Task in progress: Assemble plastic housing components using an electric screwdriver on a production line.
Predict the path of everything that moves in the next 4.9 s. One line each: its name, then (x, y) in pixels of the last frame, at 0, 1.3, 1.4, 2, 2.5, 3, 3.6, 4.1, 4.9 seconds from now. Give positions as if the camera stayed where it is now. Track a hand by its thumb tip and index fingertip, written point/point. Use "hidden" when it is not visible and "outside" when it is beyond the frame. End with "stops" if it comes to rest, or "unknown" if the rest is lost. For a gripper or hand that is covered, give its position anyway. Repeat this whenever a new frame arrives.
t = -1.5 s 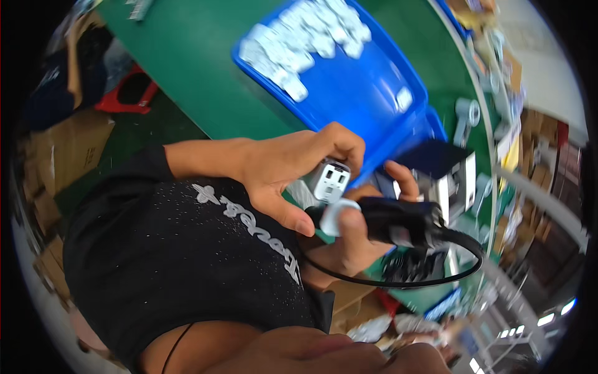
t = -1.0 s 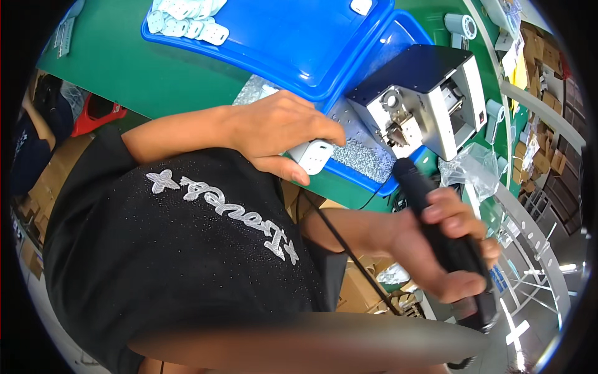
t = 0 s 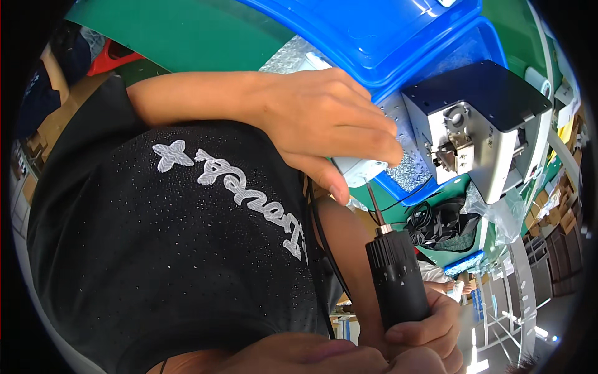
black electric screwdriver: (399, 283) (434, 270) (475, 255) (391, 295) (394, 283) (399, 271) (377, 214) outside outside
pale blue handheld fan body: (346, 163) (350, 162) (348, 160) (356, 153) (361, 170) (362, 150) (439, 107) (524, 61) (524, 61)
pale blue plastic end cap: (366, 172) (371, 169) (367, 170) (374, 165) (372, 173) (376, 161) hidden hidden hidden
right hand: outside outside/(464, 352) (481, 351)/(506, 303) outside outside outside (344, 189)/(399, 176) outside/(478, 17) unknown

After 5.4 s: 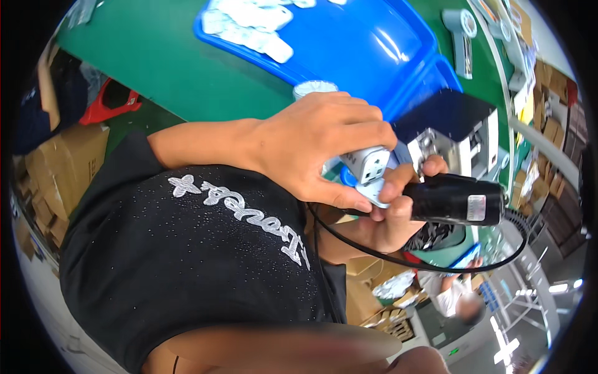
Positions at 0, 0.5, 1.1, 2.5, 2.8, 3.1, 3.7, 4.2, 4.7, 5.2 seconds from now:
black electric screwdriver: (444, 200) (445, 271) (422, 265) (440, 259) (434, 252) (427, 244) (432, 245) (317, 37) (317, 34) (375, 49)
pale blue handheld fan body: (360, 159) (350, 181) (360, 183) (359, 185) (361, 186) (361, 192) (330, 162) hidden outside outside
pale blue plastic end cap: (372, 193) (356, 189) (373, 195) (372, 195) (374, 197) (374, 202) (354, 181) hidden hidden hidden
left hand: (356, 209)/(386, 150) (355, 199)/(374, 174) (356, 222)/(386, 183) (355, 223)/(382, 180) (353, 223)/(384, 180) (353, 227)/(382, 185) (338, 202)/(370, 152) outside unknown
right hand: (402, 201)/(432, 165) (443, 318)/(484, 268) (475, 325)/(478, 318) (466, 320)/(489, 268) unknown

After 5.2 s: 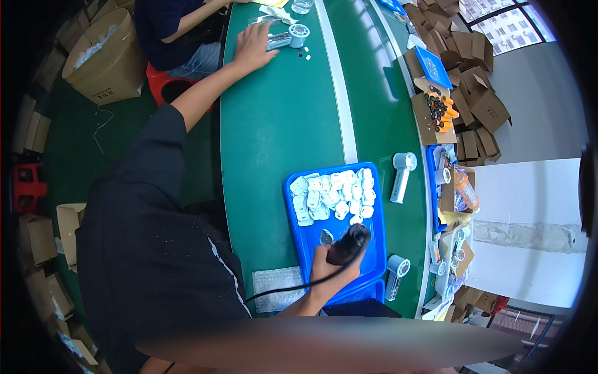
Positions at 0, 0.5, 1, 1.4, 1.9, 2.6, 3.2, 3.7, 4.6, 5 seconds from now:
black electric screwdriver: (348, 247) (344, 333) (287, 339) (293, 365) outside outside (320, 370) outside outside outside
pale blue handheld fan body: (285, 38) (299, 119) (311, 315) (301, 328) (303, 324) (303, 294) (298, 291) (299, 291) (294, 290) (292, 289)
pale blue plastic end cap: (326, 237) (338, 298) (315, 322) (307, 334) (299, 330) (300, 332) (304, 338) (302, 340) (307, 340) hidden
left hand: (272, 40)/(270, 26) (304, 107)/(317, 84) (304, 330)/(331, 315) (300, 336)/(312, 331) (306, 324)/(302, 329) (307, 325)/(303, 329) (304, 331)/(305, 334) (303, 333)/(303, 334) (300, 335)/(302, 335) (300, 338)/(302, 336)
right hand: (326, 246)/(347, 238) (333, 303)/(355, 309) (302, 324)/(320, 330) (285, 333)/(315, 346) outside outside outside outside outside outside

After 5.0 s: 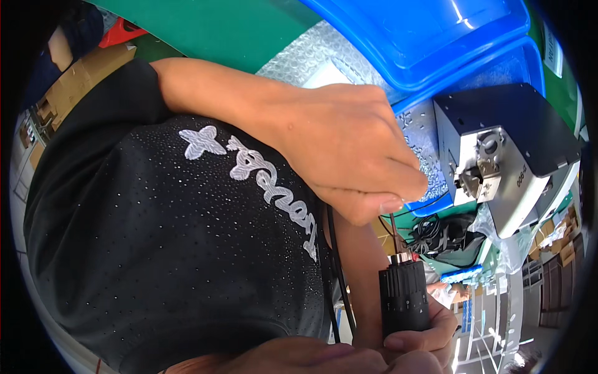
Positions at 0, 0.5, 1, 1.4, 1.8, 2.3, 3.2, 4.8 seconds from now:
black electric screwdriver: (405, 301) (400, 307) (402, 306) (405, 303) (414, 297) (413, 294) (395, 295) (428, 291)
pale blue handheld fan body: (327, 78) (328, 81) (330, 81) (333, 84) (340, 86) (338, 85) (347, 83) (334, 71)
left hand: (381, 196)/(391, 185) (383, 197)/(392, 185) (383, 197)/(391, 186) (381, 203)/(392, 189) (389, 203)/(398, 186) (385, 200)/(398, 186) (388, 208)/(395, 188) (376, 199)/(392, 183)
right hand: outside outside outside outside/(398, 373) outside/(400, 362) outside outside/(410, 368) outside

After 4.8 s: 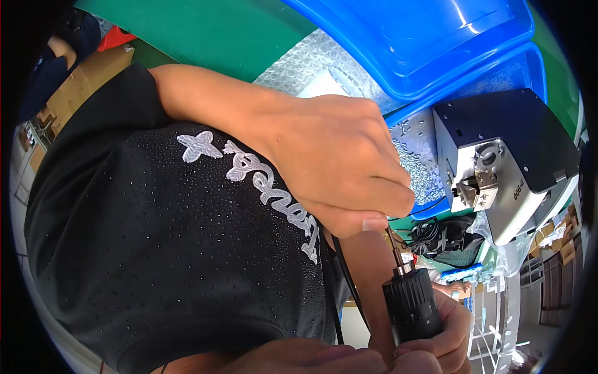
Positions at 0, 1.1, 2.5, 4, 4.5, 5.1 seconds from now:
black electric screwdriver: (413, 309) (474, 234) hidden (391, 241) (446, 317) (382, 323)
pale blue handheld fan body: hidden hidden hidden (280, 207) (335, 186) (354, 185)
pale blue plastic end cap: hidden hidden hidden (326, 211) (360, 202) (379, 213)
right hand: outside (503, 246)/(499, 224) unknown

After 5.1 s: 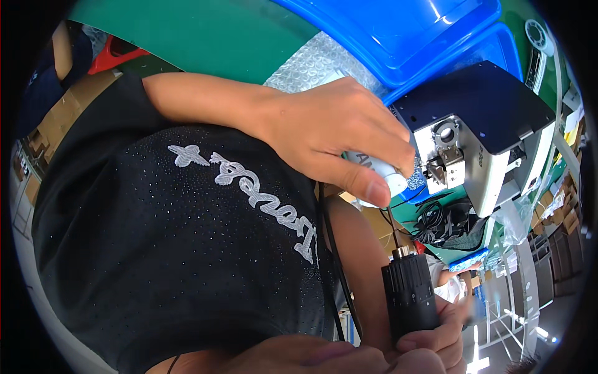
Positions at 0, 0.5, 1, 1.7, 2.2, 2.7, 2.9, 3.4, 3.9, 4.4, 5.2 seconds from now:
black electric screwdriver: (410, 296) (412, 298) (450, 292) (423, 305) (425, 285) (426, 282) (419, 296) outside outside (458, 24) (434, 217)
pale blue handheld fan body: (364, 164) (367, 180) (376, 181) (377, 181) (377, 194) (378, 192) (347, 196) hidden hidden hidden hidden
pale blue handheld fan body: hidden hidden hidden hidden hidden hidden hidden hidden outside (102, 4) (383, 178)
pale blue plastic end cap: (391, 186) (391, 197) (389, 200) (389, 200) (387, 207) (387, 206) (362, 210) hidden hidden hidden hidden
pale blue plastic end cap: hidden hidden hidden hidden hidden hidden hidden hidden hidden (371, 12) (390, 192)
left hand: (366, 222)/(394, 173) (360, 235)/(393, 180) (350, 236)/(405, 178) (351, 229)/(401, 175) (357, 233)/(397, 177) (349, 229)/(401, 182) (320, 231)/(383, 181) unknown
right hand: outside outside outside/(500, 321) outside outside/(432, 373) outside outside outside outside outside (384, 194)/(431, 175)

